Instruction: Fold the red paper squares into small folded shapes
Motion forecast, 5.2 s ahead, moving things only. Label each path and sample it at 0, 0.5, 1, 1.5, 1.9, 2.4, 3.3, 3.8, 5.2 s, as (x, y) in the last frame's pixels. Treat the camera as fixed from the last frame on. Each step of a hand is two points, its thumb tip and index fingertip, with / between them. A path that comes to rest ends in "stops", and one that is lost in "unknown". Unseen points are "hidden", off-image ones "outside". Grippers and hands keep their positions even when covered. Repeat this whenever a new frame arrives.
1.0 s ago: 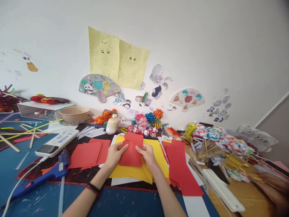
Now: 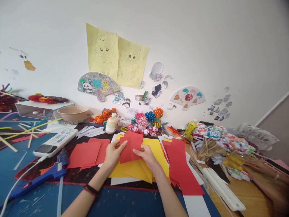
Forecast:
red paper square: (130, 151) (129, 147) (124, 142) (131, 144) (132, 149) (132, 149) (133, 144) (134, 138) (136, 136)
red paper square: (84, 154) (84, 154) (84, 154) (84, 154) (84, 154) (84, 154) (84, 154) (77, 155) (122, 142)
left hand: (127, 142)/(129, 140) (128, 143)/(128, 140) (126, 143)/(124, 144) (129, 144)/(128, 145) (130, 147)/(132, 146) (130, 148)/(129, 152) (125, 144)/(122, 149) (100, 144)/(98, 144) (135, 155)/(138, 157)
right hand: (135, 150)/(132, 147) (138, 144)/(136, 142) (139, 144)/(139, 151) (138, 145)/(138, 153) (134, 147)/(131, 152) (132, 150)/(130, 148) (140, 142)/(141, 147) (140, 137)/(141, 139) (140, 138)/(131, 139)

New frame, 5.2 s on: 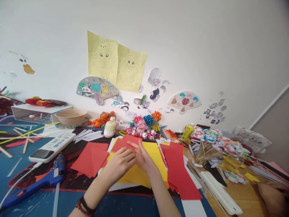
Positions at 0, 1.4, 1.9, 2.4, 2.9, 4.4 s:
red paper square: (121, 146) (127, 151) (126, 155) (127, 155) (129, 159) (130, 159)
left hand: (134, 160)/(136, 161) (128, 148)/(127, 142) (128, 147)/(127, 146) (127, 145)/(128, 145) (126, 143)/(127, 143) (129, 148)/(126, 156)
right hand: (139, 142)/(130, 143) (132, 148)/(134, 156) (132, 149)/(132, 155) (133, 150)/(133, 157) (134, 150)/(135, 157) (135, 152)/(135, 159)

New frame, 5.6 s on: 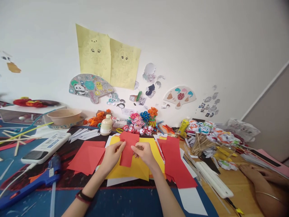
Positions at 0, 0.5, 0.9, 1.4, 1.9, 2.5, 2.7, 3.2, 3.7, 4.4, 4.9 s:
red paper square: (127, 154) (129, 152) (129, 151) (129, 148) (135, 142) (127, 164) (129, 163) (131, 151) (127, 159) (122, 146) (132, 159)
left hand: (126, 143)/(125, 150) (127, 145)/(123, 154) (127, 145)/(123, 154) (126, 146)/(122, 154) (125, 146)/(124, 155) (126, 151)/(126, 155) (126, 153)/(125, 157) (124, 145)/(120, 144) (126, 148)/(125, 145) (116, 140)/(115, 139) (128, 150)/(126, 156)
right hand: (132, 147)/(134, 154) (132, 146)/(135, 153) (133, 145)/(136, 153) (134, 143)/(135, 151) (140, 139)/(140, 147) (129, 148)/(129, 150) (132, 146)/(133, 149) (137, 141)/(137, 144) (127, 151)/(127, 153) (133, 144)/(131, 144) (132, 146)/(132, 149)

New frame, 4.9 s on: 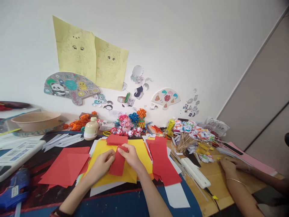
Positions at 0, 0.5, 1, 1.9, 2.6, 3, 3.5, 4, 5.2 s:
red paper square: (118, 163) (122, 156) (127, 151) (126, 155) (120, 150) stops
left hand: (114, 154)/(112, 160) (114, 152)/(113, 155) (115, 160)/(114, 165) (117, 158)/(115, 164) (111, 147)/(110, 141) (120, 155)/(118, 145) (110, 147)/(112, 146) (117, 153)/(116, 143) (112, 148)/(111, 151)
right hand: (118, 149)/(119, 153) (127, 143)/(126, 146) (132, 140)/(131, 144) (130, 141)/(129, 142) (127, 143)/(127, 144) (121, 146)/(120, 141) (125, 146)/(122, 144) (121, 148)/(122, 143) (127, 143)/(127, 145)

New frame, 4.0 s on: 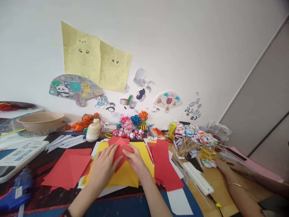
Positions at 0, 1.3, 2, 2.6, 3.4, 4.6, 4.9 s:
red paper square: (121, 154) (121, 154) (102, 151) (117, 156) (116, 168) (125, 161) (126, 156)
left hand: (119, 156)/(119, 146) (115, 150)/(114, 154) (96, 144)/(97, 144) (115, 150)/(115, 148) (117, 157)/(117, 162) (116, 160)/(116, 164) (119, 158)/(120, 153)
right hand: (124, 151)/(124, 146) (129, 146)/(129, 148) (121, 158)/(121, 165) (122, 152)/(123, 158) (121, 161)/(119, 163) (129, 147)/(130, 153) (132, 145)/(134, 152)

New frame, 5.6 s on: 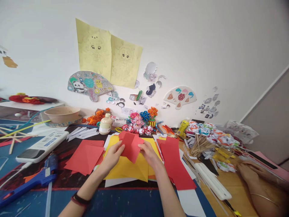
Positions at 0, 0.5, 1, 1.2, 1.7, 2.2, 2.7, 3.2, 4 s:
red paper square: (131, 147) (126, 165) (127, 166) (126, 162) (127, 160) (127, 153) (125, 147) (128, 145) (125, 145)
left hand: (128, 144)/(129, 142) (129, 147)/(129, 149) (128, 148)/(128, 151) (128, 146)/(127, 147) (125, 146)/(122, 148) (122, 142)/(120, 141) (123, 144)/(120, 144) (125, 146)/(123, 146) (123, 143)/(121, 144)
right hand: (137, 144)/(134, 142) (133, 148)/(131, 151) (131, 148)/(130, 151) (132, 146)/(130, 148) (133, 148)/(133, 148) (133, 148)/(131, 144) (137, 143)/(137, 143) (135, 147)/(133, 143) (131, 146)/(127, 150)

